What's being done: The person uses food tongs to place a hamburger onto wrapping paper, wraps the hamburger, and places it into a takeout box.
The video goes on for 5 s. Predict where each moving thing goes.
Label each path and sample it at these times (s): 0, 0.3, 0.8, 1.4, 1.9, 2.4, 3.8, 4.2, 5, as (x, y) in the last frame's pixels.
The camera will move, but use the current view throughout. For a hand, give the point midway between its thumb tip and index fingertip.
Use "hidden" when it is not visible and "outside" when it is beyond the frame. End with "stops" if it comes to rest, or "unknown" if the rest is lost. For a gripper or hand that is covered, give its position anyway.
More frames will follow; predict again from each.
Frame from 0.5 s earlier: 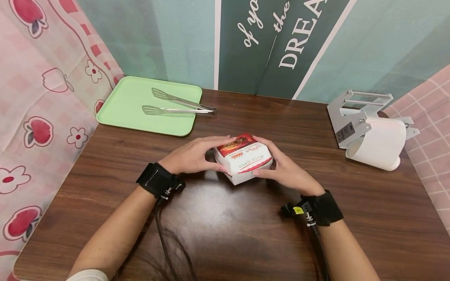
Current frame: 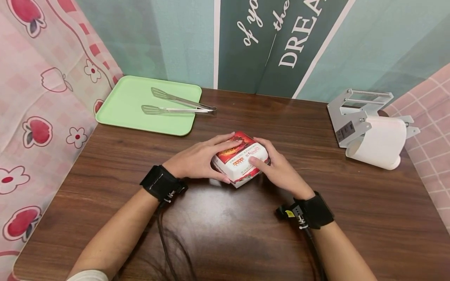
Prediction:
red and white takeout box: (241, 159) (241, 160) (238, 157) (237, 156) (237, 155) (236, 156) (236, 155) (237, 154) (238, 149)
left hand: (241, 162) (242, 163) (237, 152) (245, 161) (246, 162) (243, 160) (238, 162) (241, 158) (239, 151)

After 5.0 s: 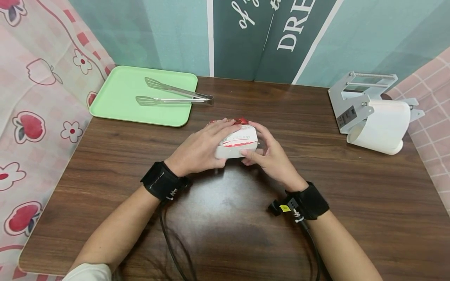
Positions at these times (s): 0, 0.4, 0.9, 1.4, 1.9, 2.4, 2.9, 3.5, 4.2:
left hand: (236, 142) (233, 132) (231, 137) (235, 138) (236, 141) (237, 141) (238, 141) (237, 142) (233, 147)

